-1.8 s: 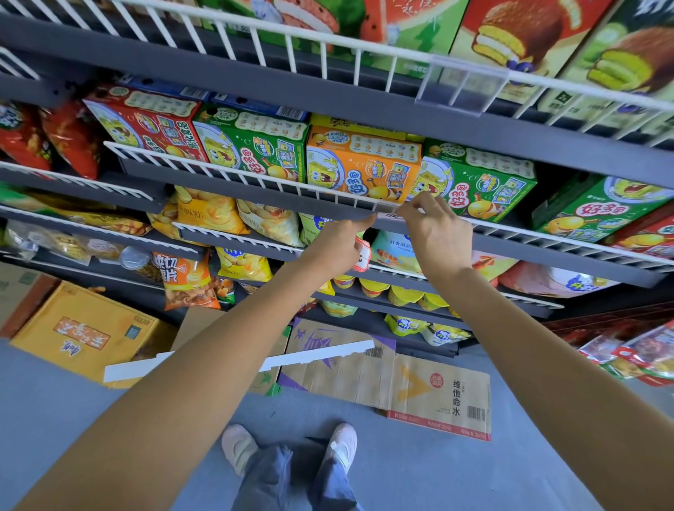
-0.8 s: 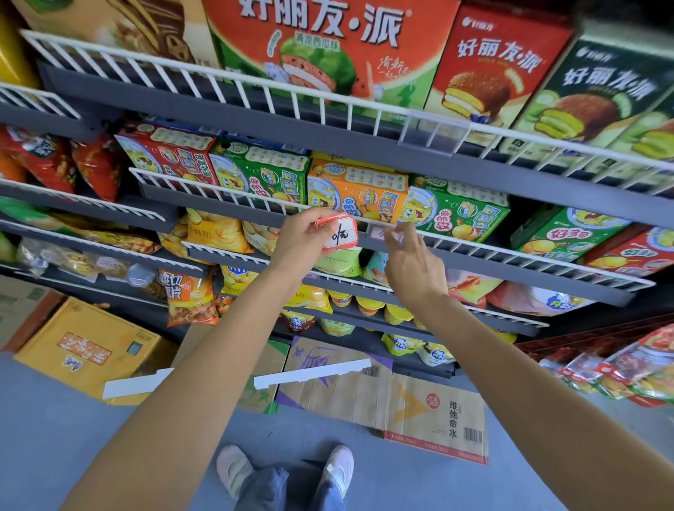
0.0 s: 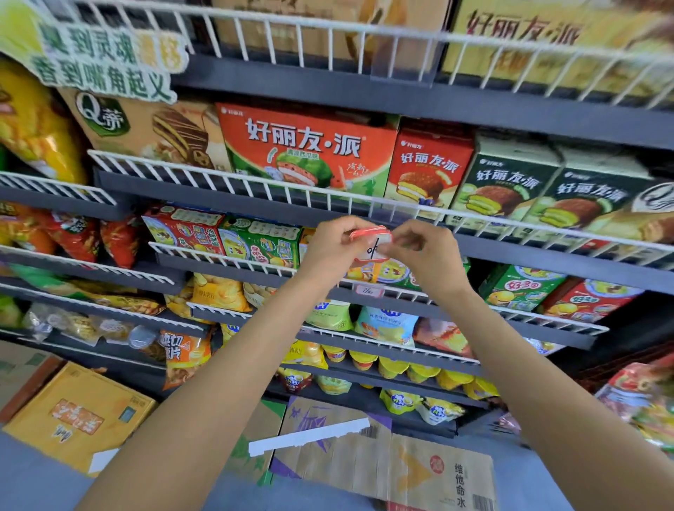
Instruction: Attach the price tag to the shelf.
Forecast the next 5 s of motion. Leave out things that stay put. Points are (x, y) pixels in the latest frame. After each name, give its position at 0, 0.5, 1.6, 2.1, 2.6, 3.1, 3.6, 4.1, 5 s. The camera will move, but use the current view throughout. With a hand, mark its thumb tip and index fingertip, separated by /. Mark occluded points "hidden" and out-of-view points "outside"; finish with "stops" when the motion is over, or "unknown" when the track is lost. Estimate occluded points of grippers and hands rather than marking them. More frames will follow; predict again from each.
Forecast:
stack of red-bordered price tags: (368, 242) (373, 229) (357, 255) (358, 255) (357, 255) (359, 243) (356, 217) (394, 101) (375, 96)
6 yuan price tag: (374, 248) (416, 206) (394, 213) (390, 216) (386, 217) (384, 214) (394, 213) stops
6 yuan price tag: hidden hidden hidden hidden hidden hidden hidden (410, 112) (418, 9)
left hand: (371, 236)/(381, 229) (363, 217)/(369, 207) (352, 236)/(370, 212) (353, 238)/(371, 210) (353, 238)/(374, 209) (357, 226)/(363, 197) (347, 202)/(358, 196) (395, 82)/(405, 83) (364, 69)/(378, 37)
right hand: (377, 247)/(387, 247) (425, 205)/(414, 187) (423, 232)/(409, 216) (439, 242)/(413, 225) (427, 245)/(403, 218) (414, 247)/(403, 211) (397, 222)/(392, 195) (422, 94)/(413, 96) outside

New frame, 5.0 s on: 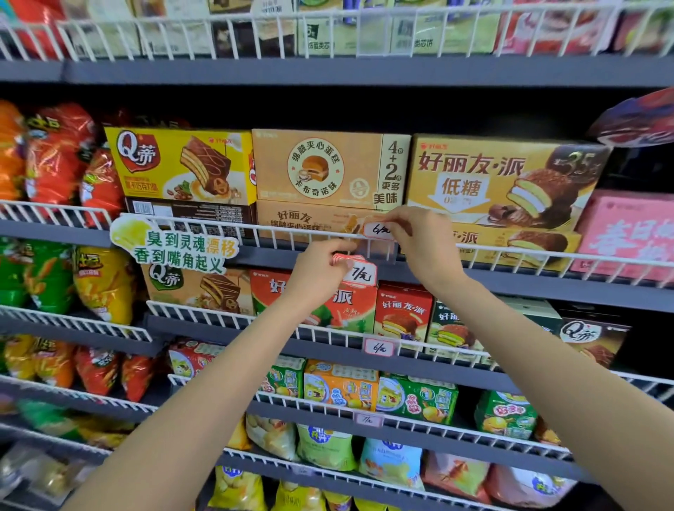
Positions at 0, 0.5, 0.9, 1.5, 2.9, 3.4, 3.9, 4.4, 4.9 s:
stack of red-bordered price tags: (358, 272) (350, 278) (350, 277) (352, 274) outside outside outside outside outside
6 yuan price tag: (379, 230) (371, 251) (375, 252) (373, 253) hidden hidden hidden hidden hidden
left hand: (350, 259)/(358, 240) (344, 265)/(358, 246) (344, 264)/(358, 245) (347, 258)/(357, 240) outside outside outside outside outside
right hand: (392, 219)/(380, 219) (407, 264)/(382, 231) (422, 266)/(395, 240) (411, 268)/(394, 256) outside outside outside outside outside

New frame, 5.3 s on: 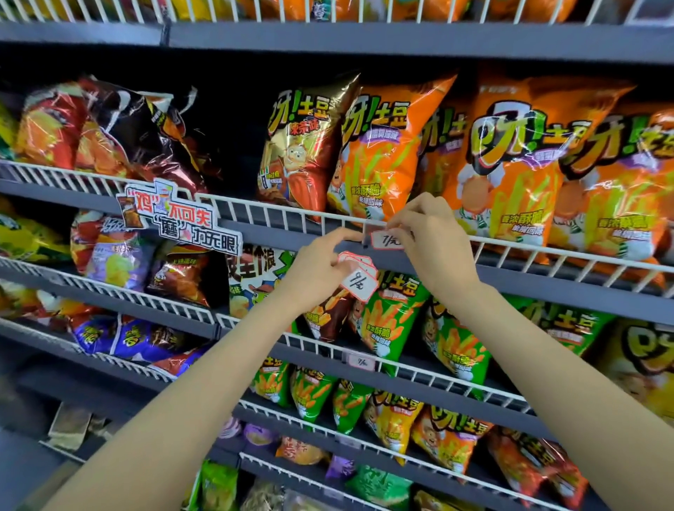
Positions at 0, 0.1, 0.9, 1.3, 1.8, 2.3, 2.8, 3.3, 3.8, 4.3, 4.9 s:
stack of red-bordered price tags: (358, 277) (358, 278) (361, 251) (337, 249) (128, 237) (32, 217) (37, 199) outside outside outside outside
9 yuan price tag: hidden hidden hidden (352, 268) (139, 275) (38, 242) (43, 220) outside outside outside outside
left hand: (353, 259)/(363, 236) (353, 260)/(363, 236) (347, 241)/(357, 232) (326, 252)/(328, 232) (114, 243)/(126, 224) (28, 228)/(25, 209) (30, 206)/(36, 192) outside outside outside outside
right hand: (399, 230)/(394, 223) (413, 251)/(397, 233) (414, 263)/(401, 235) (351, 254)/(361, 255) (155, 264)/(153, 256) (65, 232)/(68, 234) (59, 214)/(57, 207) (9, 179)/(0, 179) outside outside (16, 184)/outside

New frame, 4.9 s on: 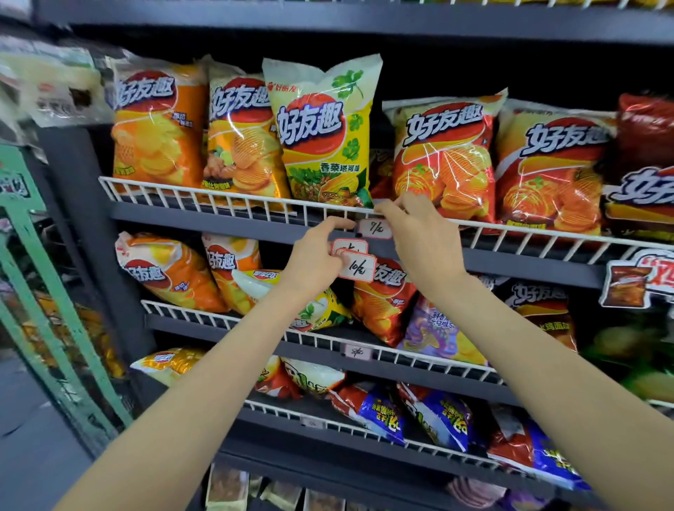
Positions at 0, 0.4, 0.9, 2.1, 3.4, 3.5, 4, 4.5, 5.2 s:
stack of red-bordered price tags: (355, 261) (351, 252) (346, 217) outside (355, 38) (353, 32) (441, 10) hidden hidden
10 yuan price tag: hidden hidden (350, 222) outside outside outside outside stops
8 yuan price tag: hidden hidden hidden hidden hidden hidden (452, 17) outside outside
left hand: (344, 257)/(355, 226) (342, 247)/(348, 219) (335, 215)/(336, 202) outside (354, 36)/outside (353, 25)/outside outside outside outside
right hand: (412, 244)/(388, 218) (409, 248)/(391, 230) (409, 254)/(392, 222) outside outside outside outside outside outside

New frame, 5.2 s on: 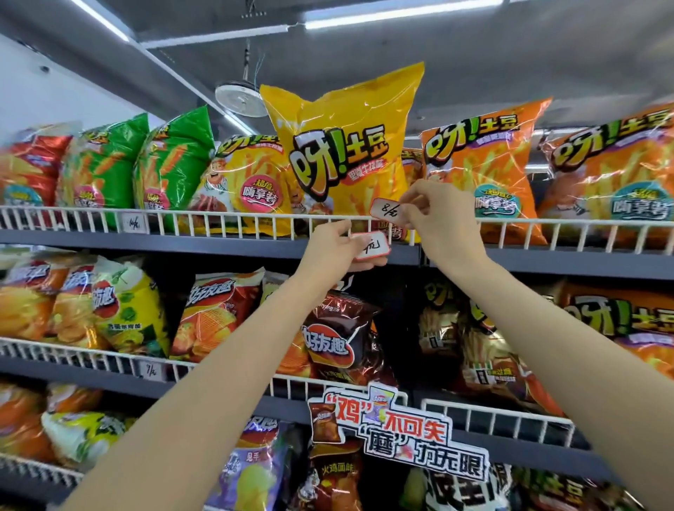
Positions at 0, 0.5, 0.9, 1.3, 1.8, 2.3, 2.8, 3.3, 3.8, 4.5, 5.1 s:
8 yuan price tag: (389, 211) (443, 210) (616, 231) outside outside outside outside outside outside outside hidden
8 yuan price tag: (372, 245) (413, 254) (562, 264) outside outside outside outside outside outside outside outside
left hand: (365, 236)/(355, 222) (403, 242)/(402, 227) (553, 250)/(555, 258) outside outside outside outside outside outside outside outside
right hand: (405, 202)/(397, 205) (462, 203)/(460, 204) (628, 223)/(623, 224) outside outside outside outside outside outside outside outside

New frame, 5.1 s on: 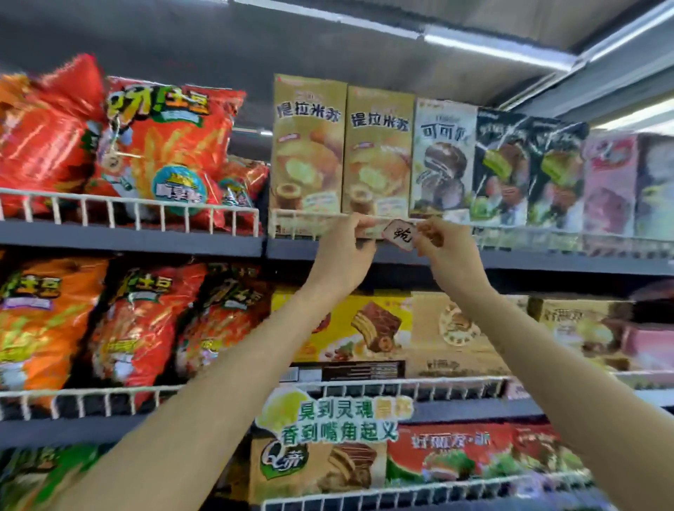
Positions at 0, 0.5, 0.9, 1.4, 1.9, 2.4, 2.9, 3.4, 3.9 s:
8 yuan price tag: (401, 234) (544, 237) (549, 233) (542, 219) (535, 227) (534, 233) (532, 241) stops
left hand: (374, 236)/(377, 216) (517, 251)/(508, 234) (527, 254)/(514, 230) (520, 265)/(518, 234) (518, 269)/(525, 241) (519, 269)/(526, 241) (519, 269)/(524, 241) (519, 269)/(523, 240) (520, 261)/(522, 238)
right hand: (414, 227)/(409, 235) (561, 230)/(549, 235) (562, 225)/(559, 232) (561, 214)/(548, 208) (553, 217)/(540, 218) (564, 244)/(552, 228) (565, 246)/(554, 233) (562, 253)/(550, 233) (545, 243)/(538, 228)

